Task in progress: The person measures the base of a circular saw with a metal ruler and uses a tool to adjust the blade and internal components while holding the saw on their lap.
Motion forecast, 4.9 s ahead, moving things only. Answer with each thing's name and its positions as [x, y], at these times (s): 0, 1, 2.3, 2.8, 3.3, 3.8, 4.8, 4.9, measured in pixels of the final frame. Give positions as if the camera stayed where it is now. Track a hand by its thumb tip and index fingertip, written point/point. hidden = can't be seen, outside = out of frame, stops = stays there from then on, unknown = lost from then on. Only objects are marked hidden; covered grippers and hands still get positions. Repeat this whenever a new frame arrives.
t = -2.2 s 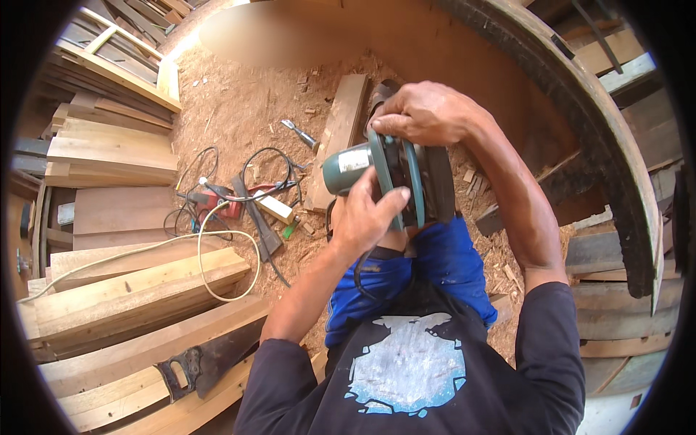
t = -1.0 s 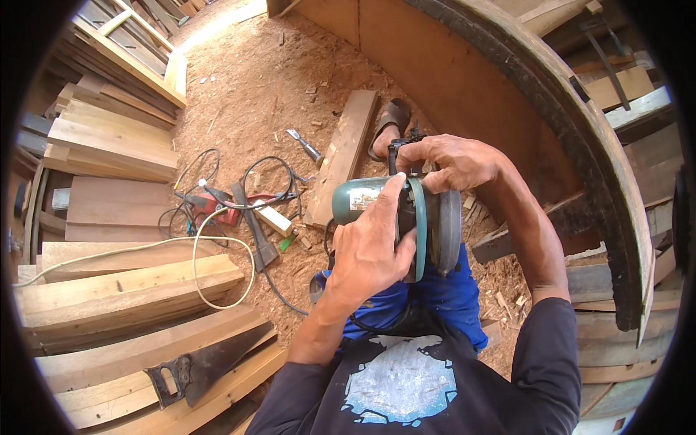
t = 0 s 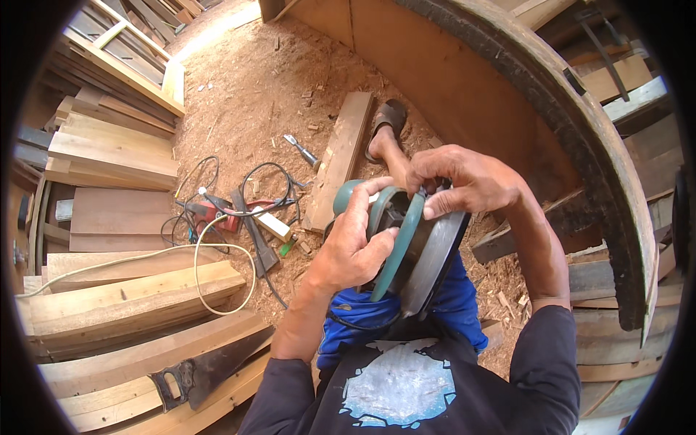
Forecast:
teal circular saw: [402, 239] [432, 250] [382, 265] [345, 274] [350, 279] [363, 287] [409, 262] [412, 260]
left hand: [390, 234]/[389, 182] [415, 220]/[416, 189] [334, 258]/[337, 210] [314, 256]/[292, 213] [312, 252]/[297, 203] [313, 269]/[327, 226] [365, 282]/[371, 229] [371, 273]/[372, 218]
right hand: [425, 220]/[416, 195] [444, 225]/[438, 212] [373, 217]/[375, 221] [351, 234]/[329, 217] [360, 266]/[344, 232] [358, 274]/[358, 239] [428, 227]/[418, 217] [433, 225]/[421, 217]

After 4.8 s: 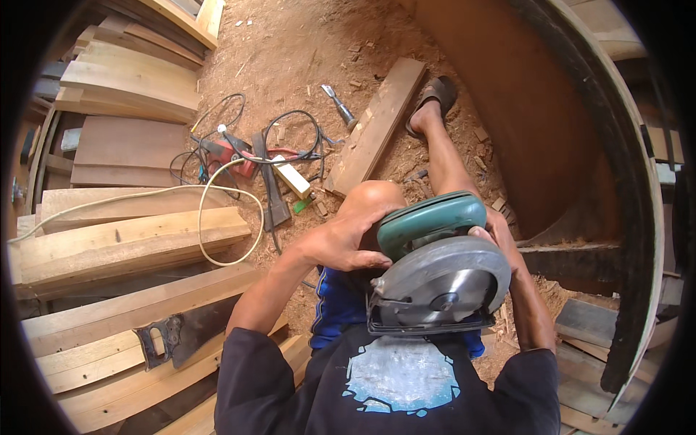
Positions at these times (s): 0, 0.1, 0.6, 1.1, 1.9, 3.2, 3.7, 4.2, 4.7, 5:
teal circular saw: [437, 261] [440, 259] [439, 253] [492, 243] [479, 244] [472, 249] [469, 250] [469, 247] [473, 246] [458, 252]
left hand: [388, 271]/[406, 215] [395, 263]/[411, 204] [418, 248]/[427, 186] [493, 204]/[484, 187] [463, 205]/[463, 190] [461, 212]/[460, 200] [461, 217]/[459, 201] [451, 211]/[460, 208] [471, 234]/[454, 191] [447, 229]/[443, 186]
right hand: [466, 230]/[455, 214] [472, 229]/[459, 215] [455, 226]/[434, 180] [504, 217]/[493, 183] [494, 207]/[471, 182] [481, 208]/[473, 174] [484, 210]/[474, 185] [484, 212]/[480, 182] [470, 225]/[449, 193] [451, 230]/[446, 204]

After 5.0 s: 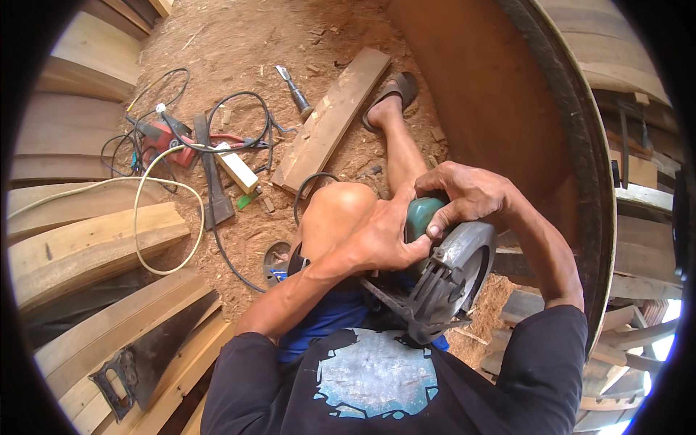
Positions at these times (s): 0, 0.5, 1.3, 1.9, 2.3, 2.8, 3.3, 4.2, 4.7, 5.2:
teal circular saw: [437, 259] [412, 288] [426, 287] [418, 296] [398, 294] [391, 282] [402, 293] [406, 301] [415, 297] [410, 295]
left hand: [427, 237]/[421, 191] [374, 284]/[385, 245] [398, 267]/[436, 222] [386, 275]/[416, 232] [374, 264]/[395, 220] [376, 251]/[396, 201] [379, 270]/[403, 228] [401, 281]/[424, 247] [392, 272]/[419, 238] [400, 267]/[423, 234]
right hand: [434, 238]/[423, 209] [470, 255]/[437, 238] [475, 262]/[438, 223] [452, 291]/[425, 244] [443, 278]/[411, 234] [440, 248]/[403, 219] [461, 271]/[409, 229] [436, 268]/[389, 240] [456, 295]/[429, 246] [441, 290]/[424, 238]

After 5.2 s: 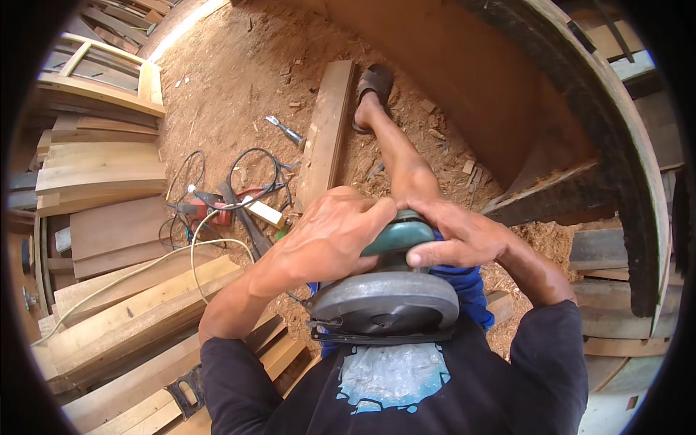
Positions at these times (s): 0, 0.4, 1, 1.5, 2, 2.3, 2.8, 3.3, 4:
teal circular saw: [387, 276] [384, 279] [357, 293] [341, 307] [330, 300] stops
left hand: [374, 253]/[379, 215] [370, 258]/[371, 219] [332, 277]/[340, 238] [317, 301]/[321, 271] [307, 319]/[290, 282] [302, 323]/[300, 296] [300, 331]/[305, 308] [303, 315]/[304, 289] [320, 300]/[331, 264]
right hand: [412, 265]/[390, 218] [419, 259]/[388, 224] [386, 301]/[350, 238] [354, 328]/[337, 274] [350, 331]/[331, 264] [359, 335]/[323, 275] [362, 335]/[342, 303] [371, 334]/[341, 291] [380, 332]/[337, 295]

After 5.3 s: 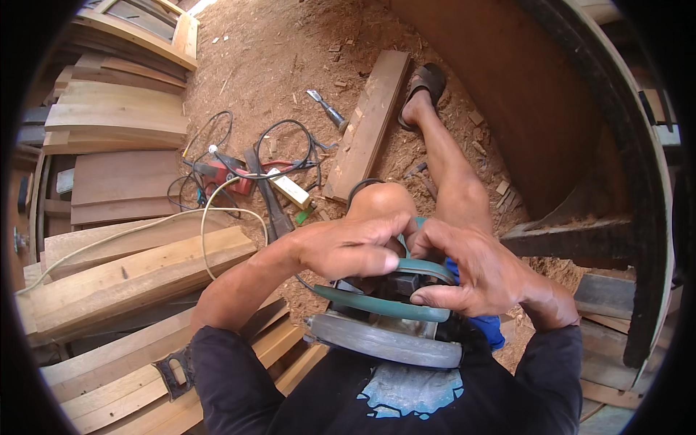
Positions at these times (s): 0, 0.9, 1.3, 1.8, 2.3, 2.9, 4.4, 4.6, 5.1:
teal circular saw: [387, 304] [412, 289] [420, 289] [431, 281] [420, 277] [432, 279] [484, 273] stops
left hand: [392, 283]/[405, 265] [418, 281]/[424, 238] [432, 270]/[442, 235] [406, 304]/[424, 260] [365, 292]/[398, 231] [393, 280]/[379, 241] [457, 247]/[453, 239] [457, 247]/[460, 238] [447, 250]/[455, 235]
right hand: [418, 299]/[419, 263] [447, 286]/[441, 248] [466, 284]/[460, 237] [483, 273]/[474, 235] [478, 301]/[484, 275] [484, 282]/[500, 260] [513, 251]/[510, 226] [509, 242]/[508, 227] [512, 241]/[509, 224]

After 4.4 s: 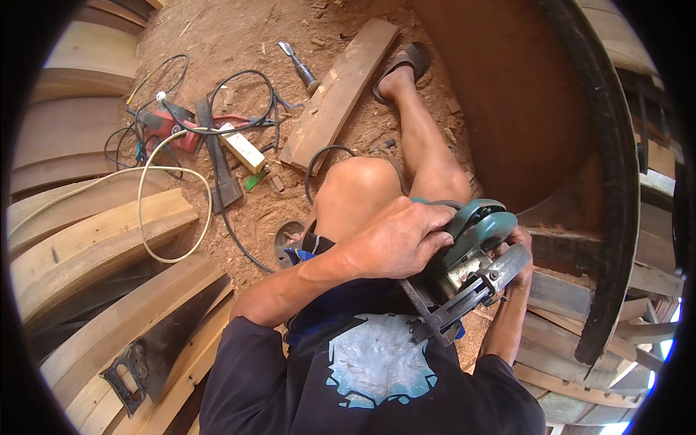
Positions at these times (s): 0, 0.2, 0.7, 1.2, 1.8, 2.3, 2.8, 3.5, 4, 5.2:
teal circular saw: [463, 266] [462, 265] [460, 262] [433, 271] [415, 268] [377, 278] [374, 281] [362, 277] [354, 281] [339, 282]
left hand: [445, 239]/[441, 231] [444, 239]/[447, 229] [431, 240]/[440, 225] [397, 250]/[405, 234] [315, 235]/[350, 172] [287, 220]/[299, 186] [313, 266]/[348, 187] [294, 253]/[341, 187] [297, 242]/[338, 196] [292, 260]/[329, 213]
right hand: [490, 247]/[486, 221] [488, 238]/[483, 222] [485, 236]/[484, 219] [483, 260]/[478, 239] [455, 268]/[460, 254] [435, 261]/[427, 219] [400, 301]/[408, 218] [395, 301]/[402, 216] [385, 297]/[394, 216] [355, 309]/[381, 227]

